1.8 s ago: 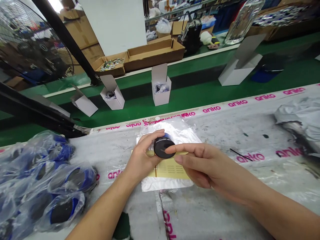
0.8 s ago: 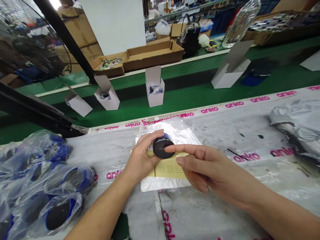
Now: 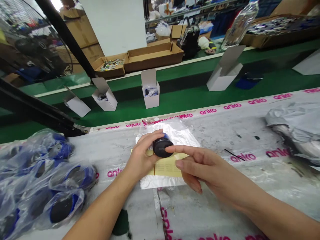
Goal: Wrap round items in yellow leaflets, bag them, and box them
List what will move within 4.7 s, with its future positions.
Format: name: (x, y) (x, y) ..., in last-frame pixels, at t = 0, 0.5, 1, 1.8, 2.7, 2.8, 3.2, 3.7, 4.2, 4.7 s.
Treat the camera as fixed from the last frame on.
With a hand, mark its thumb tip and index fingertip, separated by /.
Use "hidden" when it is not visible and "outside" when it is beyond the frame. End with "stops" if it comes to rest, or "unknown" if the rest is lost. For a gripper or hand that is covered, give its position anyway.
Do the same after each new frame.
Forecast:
round blue item with black top: (162, 147) (161, 146) (161, 146) (162, 146) (162, 146) (162, 146) (159, 138) stops
left hand: (164, 153)/(166, 136) (163, 152)/(164, 136) (162, 151)/(164, 136) (163, 152)/(164, 135) (165, 152)/(163, 135) (165, 152)/(163, 135) (147, 142)/(146, 124) (143, 135)/(143, 130) (142, 133)/(141, 131) (138, 130)/(139, 131)
right hand: (171, 159)/(163, 148) (168, 163)/(163, 149) (169, 165)/(163, 151) (169, 174)/(163, 149) (165, 143)/(159, 136) (169, 142)/(160, 137) (162, 151)/(155, 132) (164, 128)/(160, 127) (158, 151)/(149, 122) (161, 149)/(148, 124)

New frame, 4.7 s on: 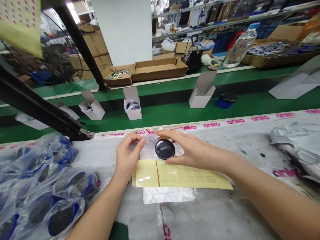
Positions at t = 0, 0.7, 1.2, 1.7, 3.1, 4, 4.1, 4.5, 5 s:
round blue item with black top: (165, 149) (161, 153) (161, 155) (186, 142) (210, 138) stops
clear plastic bag: (158, 155) (156, 156) (155, 159) (163, 155) (234, 173) (255, 190) (254, 183) (204, 158) (200, 152)
left hand: (144, 140)/(144, 140) (145, 141)/(143, 142) (146, 143)/(143, 135) (148, 144)/(150, 146) (249, 141)/(212, 148) (235, 181)/(217, 177) (230, 169)/(212, 169) (195, 132)/(188, 141) (179, 137)/(186, 131)
right hand: (166, 160)/(154, 134) (150, 143)/(148, 137) (157, 163)/(147, 146) (171, 150)/(165, 137) (240, 132)/(231, 138) (233, 150)/(233, 155) (221, 150)/(223, 154) (209, 132)/(208, 136) (210, 143)/(200, 133)

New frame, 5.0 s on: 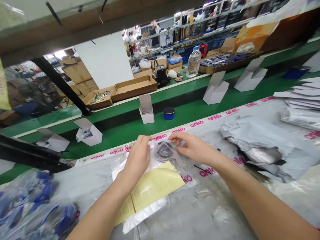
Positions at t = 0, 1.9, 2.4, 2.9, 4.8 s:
round blue item with black top: (164, 151) (132, 111) (132, 115) hidden (124, 123)
small white cardboard box: (146, 112) (146, 112) (146, 112) (146, 112) (123, 123)
clear plastic bag: (167, 160) (130, 109) (129, 114) (130, 112) (122, 123)
right hand: (175, 149)/(166, 142) (130, 115)/(136, 108) (132, 115)/(134, 114) (135, 121)/(132, 112) (128, 132)/(128, 135)

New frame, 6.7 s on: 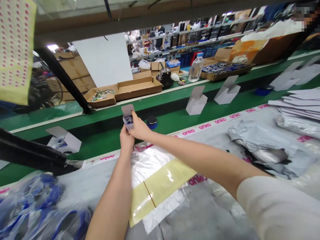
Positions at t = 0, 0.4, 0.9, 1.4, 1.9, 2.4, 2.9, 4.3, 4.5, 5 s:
round blue item with black top: (151, 123) (151, 123) (151, 123) (148, 123) (152, 150) stops
bundle of yellow label sheets: (159, 189) (160, 189) (165, 188) (167, 188) (168, 182) (169, 185) (166, 192) (163, 193) (162, 191) (162, 189)
left hand: (135, 130)/(129, 122) (134, 119)/(130, 112) (170, 174)/(174, 163) (154, 126)/(147, 116) (163, 165)/(156, 151) (177, 175)/(174, 160) (180, 179)/(177, 170) (182, 180)/(180, 169) (188, 181)/(180, 171) (181, 179)/(180, 177)
right hand: (130, 130)/(130, 111) (168, 161)/(169, 154) (182, 175)/(179, 169) (183, 145)/(180, 146) (193, 176)/(189, 172) (186, 175)/(178, 168) (184, 173)/(176, 173) (179, 171)/(183, 176) (179, 172)/(182, 178) (180, 174)/(182, 179)

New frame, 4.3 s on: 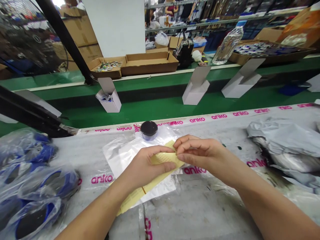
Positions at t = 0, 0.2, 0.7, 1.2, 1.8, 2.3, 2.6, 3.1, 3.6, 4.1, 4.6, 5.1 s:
round blue item with black top: (149, 131) (149, 131) (149, 131) (149, 131) (149, 140) (144, 144) stops
bundle of yellow label sheets: (153, 173) (152, 171) (152, 169) (145, 180) stops
left hand: (178, 164)/(177, 153) (184, 167)/(177, 156) (176, 163)/(175, 162) (167, 149)/(158, 138) (154, 149)/(148, 131) (149, 153)/(145, 133) stops
right hand: (176, 154)/(180, 161) (176, 156)/(178, 162) (177, 158)/(177, 164) (182, 135)/(178, 129) (172, 146)/(169, 142) (145, 148)/(147, 151) (144, 150)/(143, 149) (145, 153)/(144, 151) (146, 153)/(143, 150) (148, 155)/(145, 148) (149, 155)/(145, 148) (158, 143)/(155, 139)

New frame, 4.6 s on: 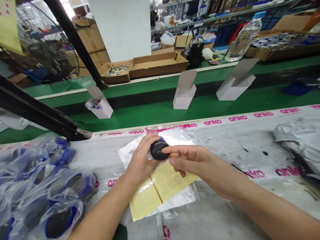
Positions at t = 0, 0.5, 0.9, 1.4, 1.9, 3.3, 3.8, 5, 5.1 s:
round blue item with black top: (159, 149) (160, 149) (161, 150) (169, 138) (181, 134) (183, 138) stops
bundle of yellow label sheets: (162, 187) (162, 187) (162, 187) (162, 187) (162, 187) (162, 187) (162, 187) (177, 193) (176, 197)
clear plastic bag: hidden hidden hidden hidden (149, 156) (155, 152) (178, 132) (156, 170) (156, 172)
left hand: (162, 155)/(162, 139) (163, 157)/(162, 139) (163, 156)/(164, 140) (156, 150)/(153, 132) (131, 138)/(131, 141) (147, 142)/(149, 139) (145, 146)/(139, 150) (145, 156)/(143, 160) (150, 162)/(148, 165)
right hand: (168, 161)/(160, 153) (176, 149)/(171, 144) (163, 150)/(163, 143) (166, 147)/(166, 128) (178, 139)/(173, 126) (172, 138)/(172, 143) (226, 109)/(237, 110) (171, 194)/(168, 198) (171, 191)/(169, 198)

